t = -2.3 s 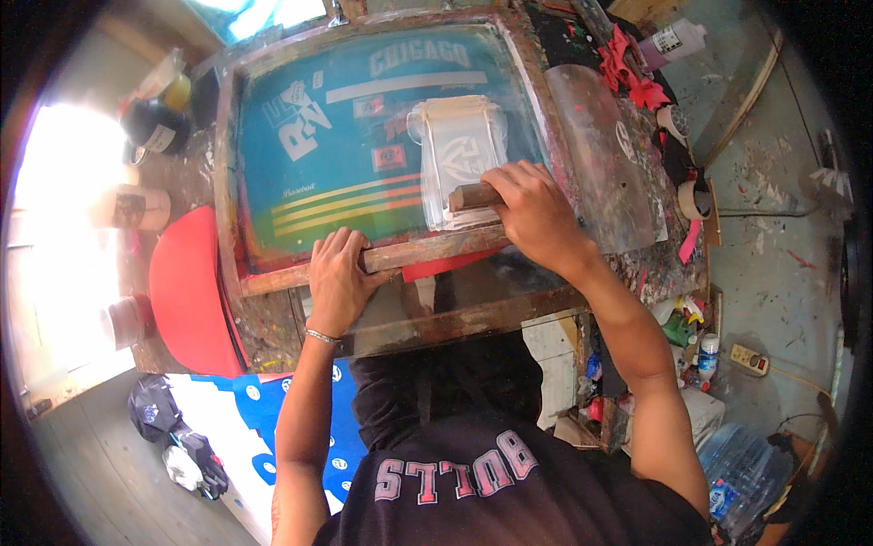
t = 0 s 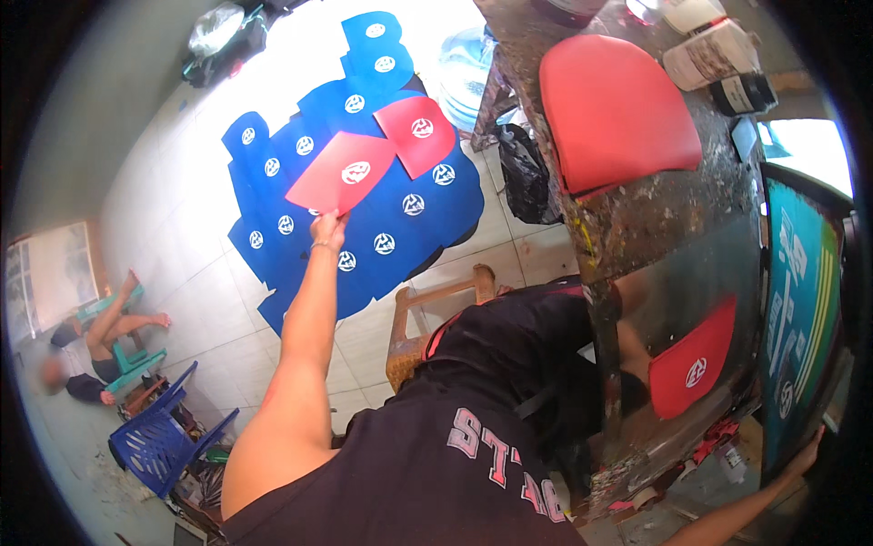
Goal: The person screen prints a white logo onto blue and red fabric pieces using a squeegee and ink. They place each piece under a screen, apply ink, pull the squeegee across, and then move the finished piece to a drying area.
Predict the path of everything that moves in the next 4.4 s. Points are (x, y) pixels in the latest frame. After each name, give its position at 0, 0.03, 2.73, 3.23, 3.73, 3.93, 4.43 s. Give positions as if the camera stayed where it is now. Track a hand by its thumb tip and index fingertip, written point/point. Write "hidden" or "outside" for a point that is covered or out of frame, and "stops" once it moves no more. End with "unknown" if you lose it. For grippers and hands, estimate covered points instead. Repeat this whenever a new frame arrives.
wooden screen printing frame with teal mesh: hidden hidden hidden hidden hidden (795, 378) (725, 340)
red fabric piece with white logo: (341, 173) (350, 171) (574, 296) stops
red fabric piece with white logo: (692, 363) (692, 363) (687, 359) (689, 362) (654, 378) stops
clear plastic sheet with white logo: hidden hidden (683, 356) (683, 356) (700, 408) (693, 450) (693, 450)
left hand: (334, 206)/(333, 199) (340, 198)/(337, 193) (643, 333)/(684, 309) (647, 332)/(687, 311) (692, 428)/(699, 414) (721, 447)/(735, 436) (651, 327)/(670, 318)

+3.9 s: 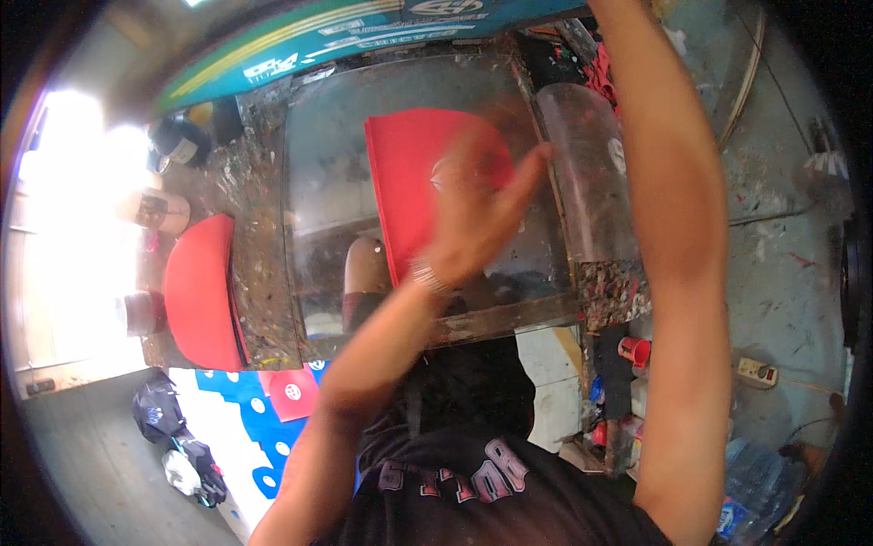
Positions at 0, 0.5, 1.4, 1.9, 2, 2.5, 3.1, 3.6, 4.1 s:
wooden screen printing frame with teal mesh: (355, 38) (382, 159) stops
left hand: (524, 146)/(505, 117) (366, 278)/(348, 263) (370, 290)/(350, 268) stops
right hand: outside (456, 262)/(466, 222) (474, 268)/(467, 229) stops

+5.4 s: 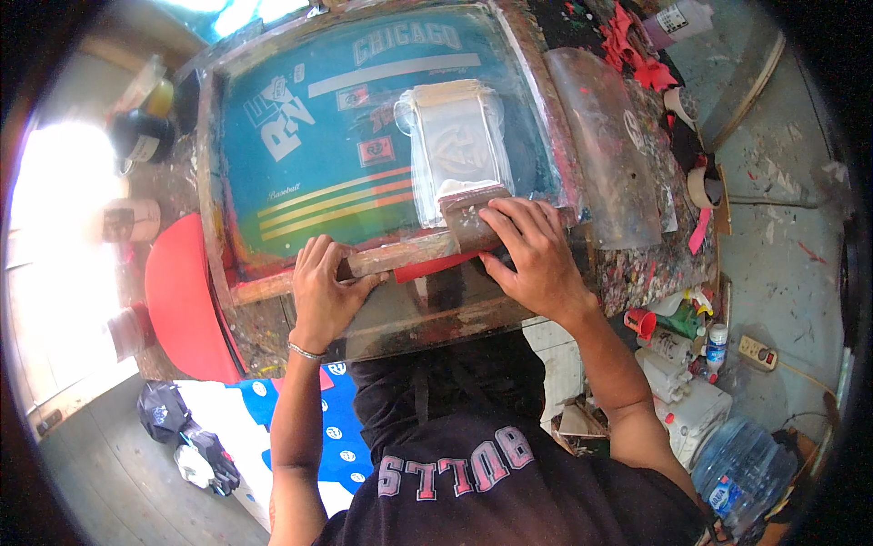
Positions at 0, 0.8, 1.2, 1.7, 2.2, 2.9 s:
wooden squeegee: hidden (479, 196) (459, 100) (442, 116) (446, 80) (448, 90)

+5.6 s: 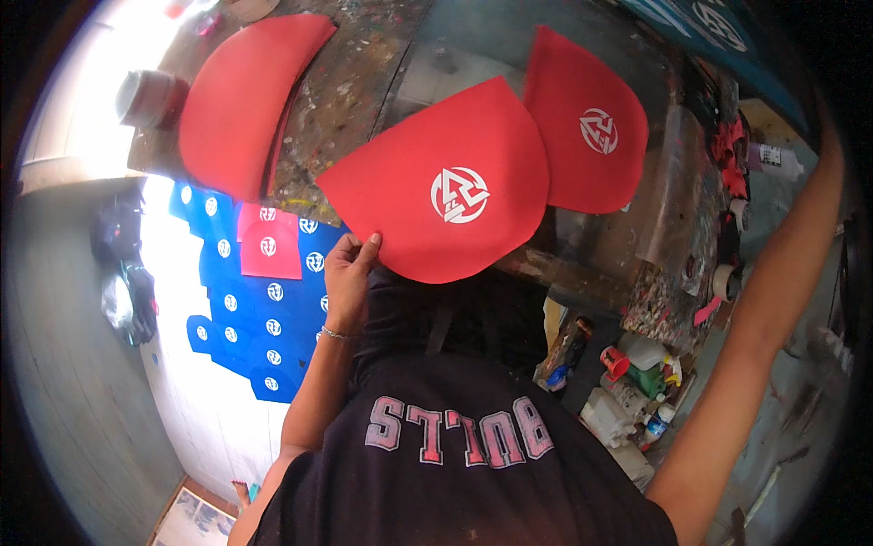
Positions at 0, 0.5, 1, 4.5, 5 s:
red fabric piece with white logo: (443, 184) (276, 295) (234, 309) (322, 302) (322, 302)
clear plastic sheet with white logo: (682, 205) hidden hidden hidden (572, 134)
left hand: (372, 233)/(373, 247) (270, 347)/(268, 338) (261, 314)/(261, 312) unknown

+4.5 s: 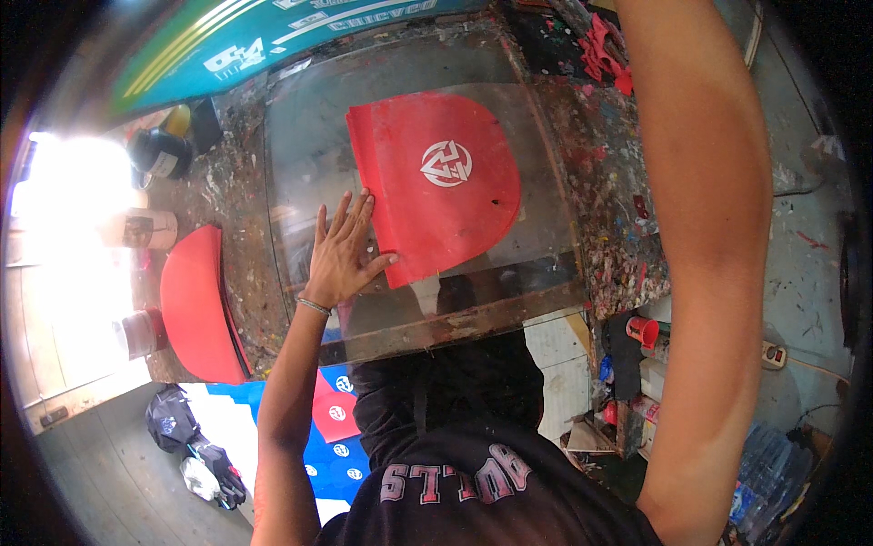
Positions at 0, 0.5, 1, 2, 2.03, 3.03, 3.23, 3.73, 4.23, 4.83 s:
wooden screen printing frame with teal mesh: hidden hidden (296, 29) (372, 147) stops
red fabric piece with white logo: hidden (432, 184) (431, 269) stops
clear plastic sheet with white logo: hidden (433, 184) (514, 138) (576, 140) stops
red and white ink can: (140, 332) (140, 332) (140, 332) (140, 332) (140, 332) (127, 335) (176, 275) (367, 187) (369, 129) (344, 135)
ink-coated spoon: hidden hidden hidden hidden hidden hidden hidden (407, 164) (410, 81) (488, 53)

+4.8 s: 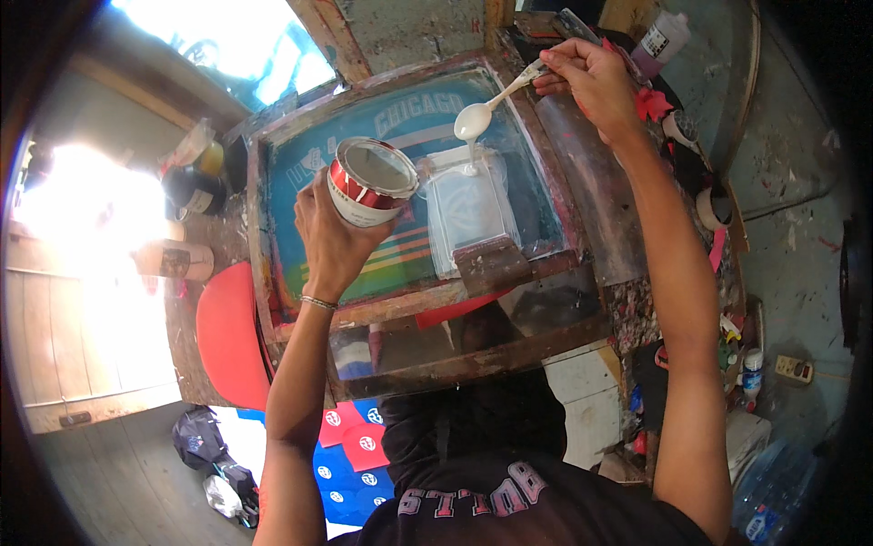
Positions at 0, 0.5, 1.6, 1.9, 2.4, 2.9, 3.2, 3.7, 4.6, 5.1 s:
wooden squeegee: (491, 265) (491, 265) (493, 266) (500, 245) (462, 144) (477, 220) (484, 226) (467, 167) (485, 252) (485, 257)
red and white ink can: (371, 182) (389, 181) (181, 322) (153, 356) (177, 363) (176, 365) (176, 363) (174, 364) stops
ink-coated spoon: (502, 96) (488, 85) hidden hidden hidden hidden hidden hidden hidden hidden
left hand: (391, 220)/(328, 163) (408, 216)/(345, 162) (235, 319)/(195, 306) (170, 347)/(151, 351) (175, 351)/(173, 355) (176, 349)/(174, 353) (177, 345)/(176, 350) (183, 349)/(181, 354) (213, 382)/(202, 381) (395, 315)/(372, 296)
right hand: (541, 52)/(537, 58) (545, 41)/(537, 48) (516, 295)/(501, 247) (528, 254)/(514, 227) (476, 155)/(463, 133) (491, 226)/(474, 206) (504, 237)/(485, 213) (481, 168)/(465, 149) (505, 254)/(489, 240) (488, 269)/(483, 248)

